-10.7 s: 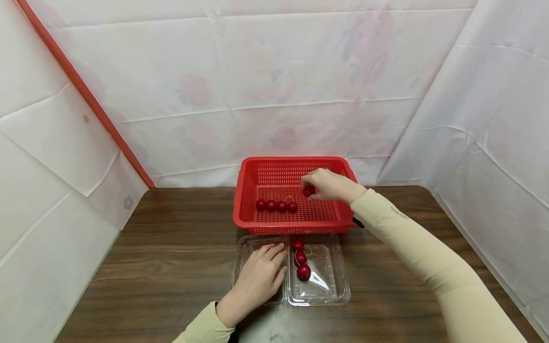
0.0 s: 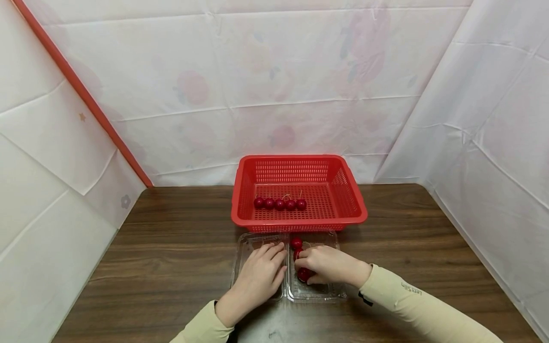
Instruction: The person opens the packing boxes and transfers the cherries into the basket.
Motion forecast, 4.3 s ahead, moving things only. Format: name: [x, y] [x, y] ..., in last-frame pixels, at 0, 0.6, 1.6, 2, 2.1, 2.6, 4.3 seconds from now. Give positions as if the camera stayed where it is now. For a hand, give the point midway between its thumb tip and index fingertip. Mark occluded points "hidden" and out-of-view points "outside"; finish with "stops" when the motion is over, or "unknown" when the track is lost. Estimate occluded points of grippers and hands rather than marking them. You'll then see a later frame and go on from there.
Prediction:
red cherry: [305, 274] [304, 275] [307, 264] [309, 258] [309, 257] [312, 251] [313, 222]
right hand: [296, 278] [296, 279] [298, 267] [300, 261] [301, 260] [302, 256] [305, 226]

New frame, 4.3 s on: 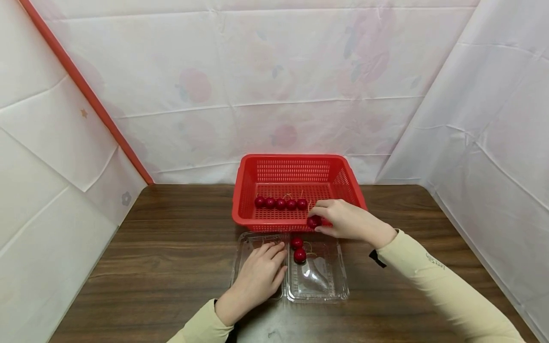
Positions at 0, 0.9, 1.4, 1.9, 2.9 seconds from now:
red cherry: [314, 222] [313, 209] [312, 201] [309, 197] [306, 193]
right hand: [306, 226] [304, 213] [301, 206] [301, 202] [299, 197]

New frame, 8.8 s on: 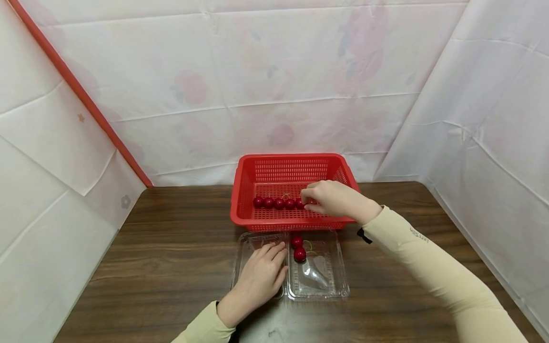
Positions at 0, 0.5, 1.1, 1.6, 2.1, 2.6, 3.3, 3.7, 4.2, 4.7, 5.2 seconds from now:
right hand: [300, 208] [298, 218] [298, 231] [298, 238] [298, 246] [298, 251] [294, 256] [292, 260] stops

